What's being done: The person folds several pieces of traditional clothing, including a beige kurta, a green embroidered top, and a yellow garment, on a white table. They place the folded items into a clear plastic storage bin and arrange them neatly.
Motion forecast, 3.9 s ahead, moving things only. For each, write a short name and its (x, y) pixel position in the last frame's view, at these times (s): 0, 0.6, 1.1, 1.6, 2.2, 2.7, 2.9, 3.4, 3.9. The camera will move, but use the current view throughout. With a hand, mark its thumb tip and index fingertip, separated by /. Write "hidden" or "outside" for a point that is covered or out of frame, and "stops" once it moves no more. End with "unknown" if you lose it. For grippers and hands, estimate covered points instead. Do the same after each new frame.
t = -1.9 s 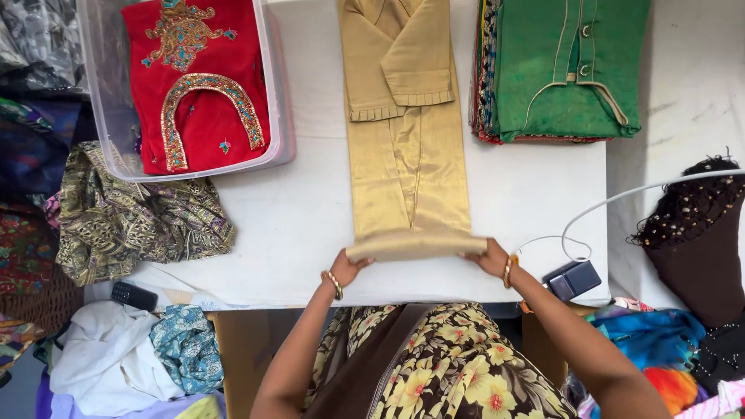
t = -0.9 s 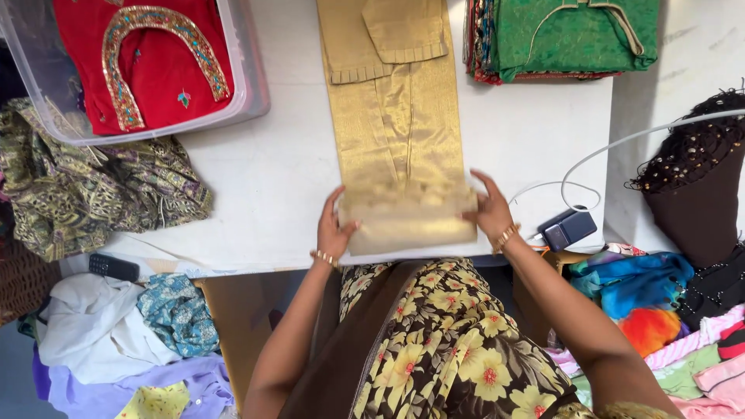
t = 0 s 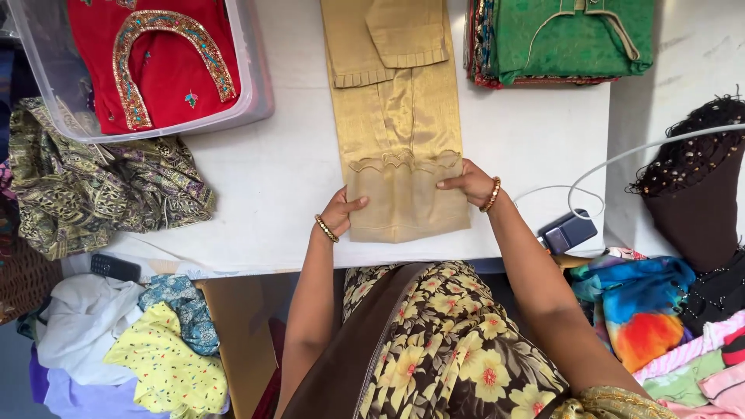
golden beige kurta: (398, 116) (389, 109) (380, 100) (378, 95) (387, 96) (400, 89) stops
left hand: (367, 201)/(368, 185) (406, 169)/(397, 126) (402, 185)/(409, 188) (407, 163)/(394, 120) (417, 200)/(421, 172) (326, 185)/(356, 162) (345, 199)/(364, 168) (358, 168)/(369, 150) (361, 167)/(371, 148)
right hand: (439, 185)/(432, 168) (433, 135)/(425, 134) (414, 157)/(399, 151) (418, 145)/(398, 134) (432, 188)/(428, 167) (474, 168)/(453, 153) (473, 162)/(449, 150) (467, 158)/(445, 141) (455, 171)/(443, 148)

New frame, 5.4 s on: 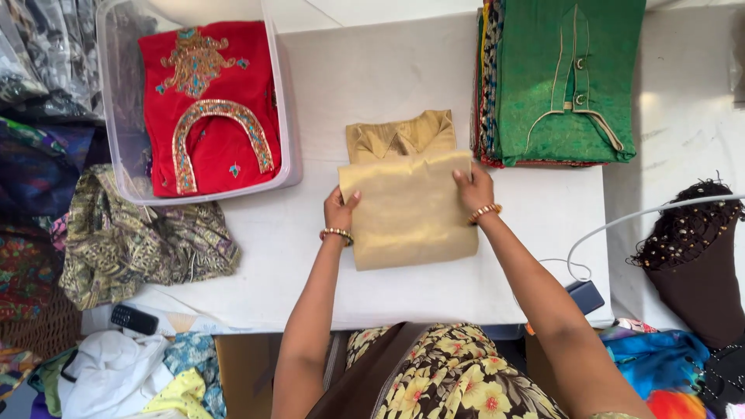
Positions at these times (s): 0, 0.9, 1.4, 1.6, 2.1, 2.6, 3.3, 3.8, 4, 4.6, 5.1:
golden beige kurta: (410, 196) (395, 144) (400, 141) (398, 135) (401, 74) (418, 180) (418, 208) (416, 218) (415, 217) (418, 222) (424, 231)
left hand: (359, 193)/(357, 187) (362, 146)/(362, 132) (362, 150)/(354, 146) (361, 138)/(354, 128) (355, 130)/(357, 118) (370, 273)/(389, 255) (361, 247)/(363, 239) (382, 252)/(372, 231) (382, 253)/(372, 233) (386, 251)/(373, 232) (388, 259)/(383, 237)
right hand: (456, 171)/(459, 167) (435, 140)/(439, 120) (440, 139)/(448, 131) (437, 131)/(442, 119) (473, 107)/(475, 89) (480, 253)/(463, 245) (484, 233)/(476, 223) (480, 234)/(474, 218) (483, 232)/(475, 216) (478, 222)/(480, 208) (482, 226)/(483, 222)

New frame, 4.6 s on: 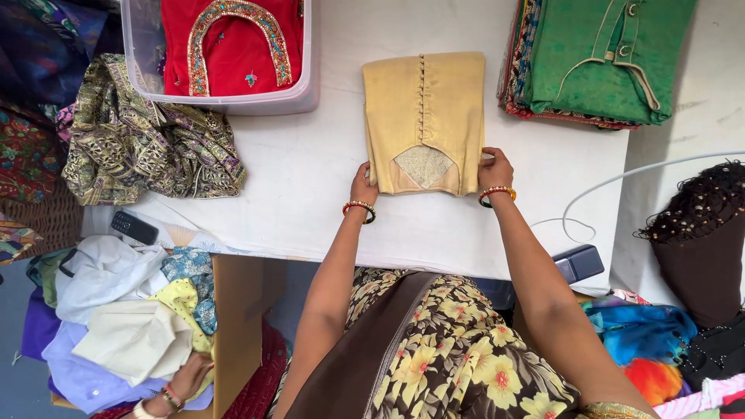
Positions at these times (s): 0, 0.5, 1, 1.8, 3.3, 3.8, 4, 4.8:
left hand: (384, 181)/(373, 162) (385, 190)/(383, 168) (374, 198)/(374, 195) (379, 130)/(373, 123) (440, 210)/(439, 168) (461, 207)/(473, 172) (468, 203)/(479, 170) (472, 197)/(486, 164)
right hand: (481, 165)/(485, 151) (483, 169)/(486, 166) (477, 179)/(475, 177) (477, 117)/(491, 101) (477, 188)/(496, 164) (490, 183)/(498, 170) (497, 178)/(498, 172) (491, 190)/(482, 174)

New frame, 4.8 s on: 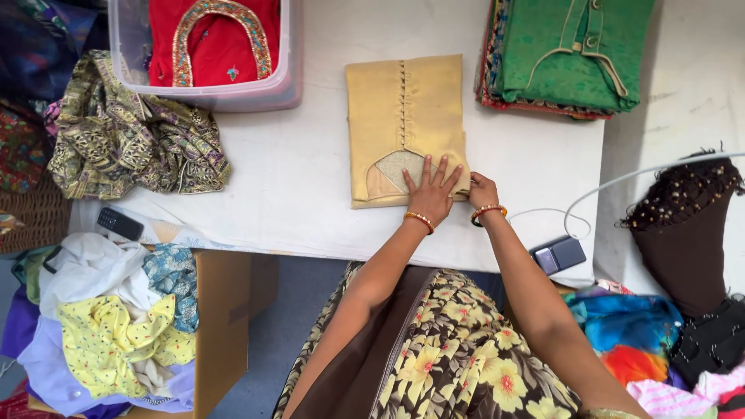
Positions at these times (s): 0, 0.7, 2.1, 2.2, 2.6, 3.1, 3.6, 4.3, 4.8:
golden beige kurta: (407, 130) (409, 135) (411, 138) (412, 136) (409, 137) (414, 140) (415, 134) (403, 132) outside
left hand: (448, 198)/(460, 165) (356, 153)/(354, 145) (364, 161)/(348, 139) (360, 177)/(347, 160) (364, 189)/(353, 169) (368, 147)/(364, 131) (372, 177)/(349, 161) (343, 142)/(348, 120) (138, 7)/outside
right hand: (469, 191)/(459, 176) (456, 153)/(466, 142) (474, 169)/(478, 162) (472, 176)/(477, 172) (461, 186)/(473, 178) (458, 156)/(467, 149) (458, 168)/(477, 157) (464, 134)/(454, 119) (246, 0)/outside

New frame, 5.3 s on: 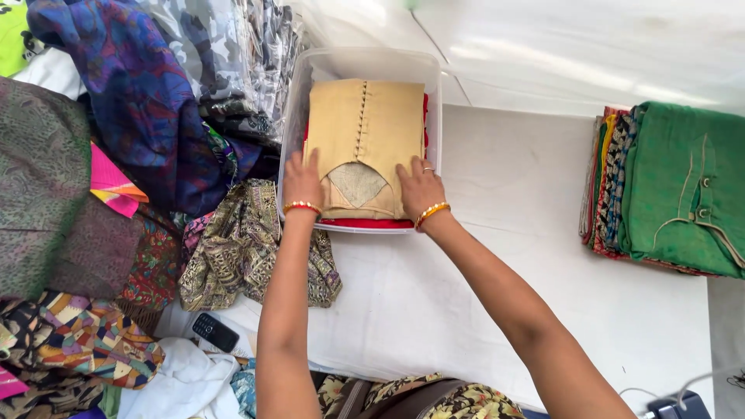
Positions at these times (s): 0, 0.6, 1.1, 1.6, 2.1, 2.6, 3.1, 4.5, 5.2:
golden beige kurta: (364, 149) (363, 151) (364, 154) (362, 150) (386, 143) stops
green embroidered top: (689, 186) (689, 186) (689, 186) (689, 186) (689, 186) (664, 178) (660, 179) (686, 180) (669, 183)
left hand: (321, 187)/(313, 147) (336, 233)/(346, 167) (345, 220)/(368, 150) (340, 212)/(366, 146) (491, 223)/(497, 193) (616, 235)/(597, 214) (624, 230)/(603, 219) (639, 212)/(637, 210) (632, 218)/(625, 212)
right hand: (410, 188)/(399, 167) (382, 233)/(372, 181) (395, 227)/(372, 160) (389, 223)/(373, 166) (620, 235)/(628, 225) outside (729, 254)/(729, 260) outside/(730, 277) (723, 251)/(735, 249)

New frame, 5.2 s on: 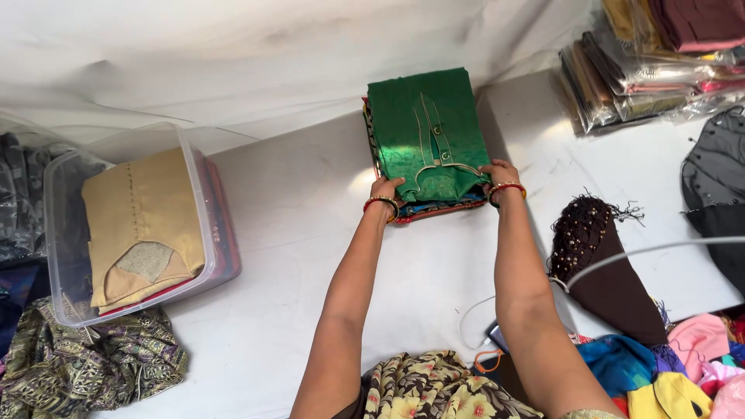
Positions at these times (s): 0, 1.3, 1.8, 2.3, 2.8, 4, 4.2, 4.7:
green embroidered top: (428, 134) (144, 238) (139, 236) (114, 259) stops
left hand: (402, 176)/(400, 172) (128, 291)/(95, 272) (123, 296)/(82, 271) (222, 324)/(216, 326) (287, 373)/(251, 393) (351, 352)/(312, 347) (372, 362)/(336, 334) (380, 366)/(343, 333)
right hand: (480, 166)/(493, 160) (206, 257)/(193, 249) (213, 253)/(208, 249) (173, 323)/(124, 268) (183, 75)/(157, 42) outside outside outside

